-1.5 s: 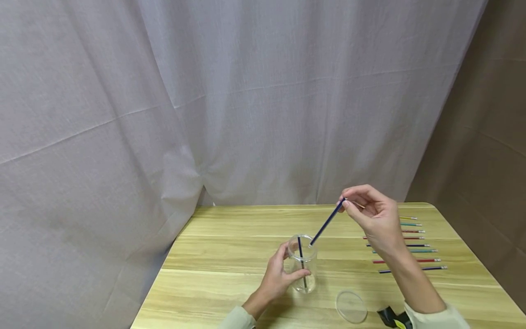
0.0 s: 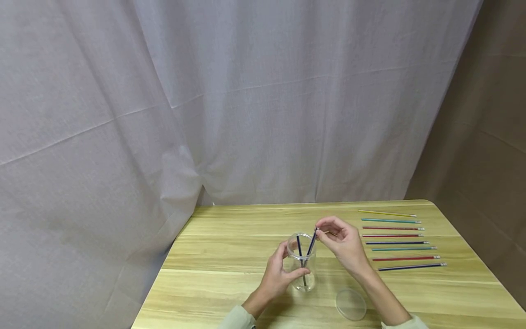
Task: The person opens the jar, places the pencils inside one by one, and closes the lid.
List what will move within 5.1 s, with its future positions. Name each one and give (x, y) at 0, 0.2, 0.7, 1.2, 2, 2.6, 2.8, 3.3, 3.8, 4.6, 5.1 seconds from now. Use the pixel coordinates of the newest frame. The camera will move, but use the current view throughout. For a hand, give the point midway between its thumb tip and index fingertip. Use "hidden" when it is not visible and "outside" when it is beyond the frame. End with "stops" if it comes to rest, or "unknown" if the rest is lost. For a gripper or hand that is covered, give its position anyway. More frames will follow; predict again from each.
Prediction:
dark blue pencil: (310, 249) (311, 250) (310, 252) (306, 254) (309, 258) stops
right hand: (325, 228) (324, 229) (323, 231) (321, 235) (319, 236) (318, 238) (318, 238) (321, 236) (335, 232) (373, 244) (384, 254)

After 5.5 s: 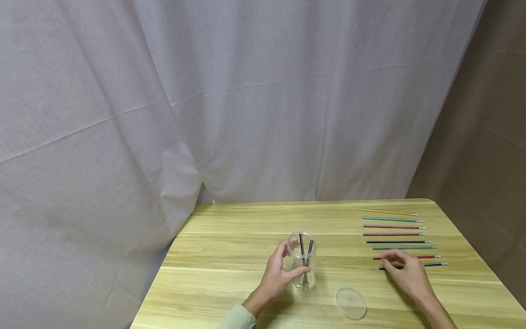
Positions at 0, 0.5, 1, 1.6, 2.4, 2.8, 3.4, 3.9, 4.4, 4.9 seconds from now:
dark blue striped pencil: (413, 266) (413, 266) (411, 265) (414, 270) (417, 280) (415, 282) (411, 285) (406, 281) (393, 271) (383, 260)
right hand: (387, 257) (388, 261) (388, 265) (388, 268) (386, 268) (383, 264) (380, 260) (376, 256) (373, 245) (366, 237)

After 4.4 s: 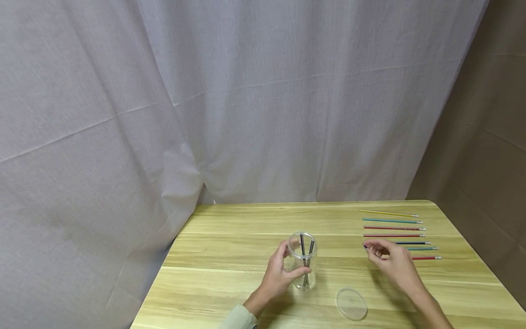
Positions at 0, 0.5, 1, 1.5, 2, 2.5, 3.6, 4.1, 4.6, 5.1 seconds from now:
dark blue striped pencil: (394, 271) (385, 261) (374, 255) (363, 248) (353, 239) (345, 231) (327, 222) (317, 235) (312, 248) (308, 252)
right hand: (374, 246) (367, 237) (364, 229) (360, 222) (359, 216) (361, 207) (350, 199) (336, 215) (330, 227) (326, 233)

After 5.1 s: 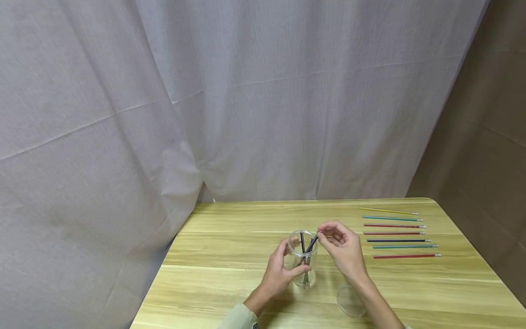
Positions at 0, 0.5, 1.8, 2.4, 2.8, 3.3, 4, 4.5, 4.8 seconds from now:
right hand: (326, 231) (324, 232) (321, 233) (345, 234) (368, 238) (380, 248) (383, 251) stops

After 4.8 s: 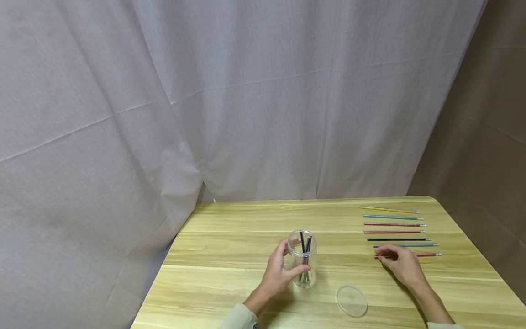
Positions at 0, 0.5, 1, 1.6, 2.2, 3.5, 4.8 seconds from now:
red pencil: (408, 256) (407, 257) (409, 262) (405, 268) (387, 260) (350, 238) (324, 229)
right hand: (383, 254) (382, 256) (379, 251) (375, 250) (370, 243) (365, 220) (352, 213)

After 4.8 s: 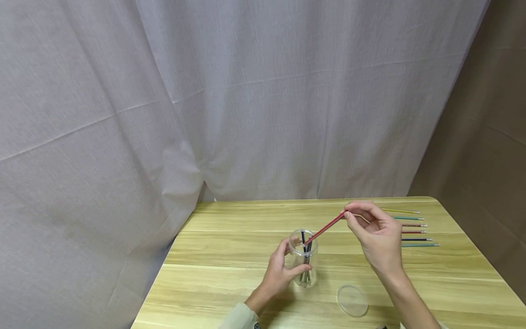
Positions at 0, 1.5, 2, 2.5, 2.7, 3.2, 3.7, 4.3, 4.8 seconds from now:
red pencil: (325, 228) (307, 254) (308, 256) stops
right hand: (354, 213) (323, 236) (323, 237) (323, 236) (326, 235) (349, 225) (380, 224) (384, 239) (385, 244)

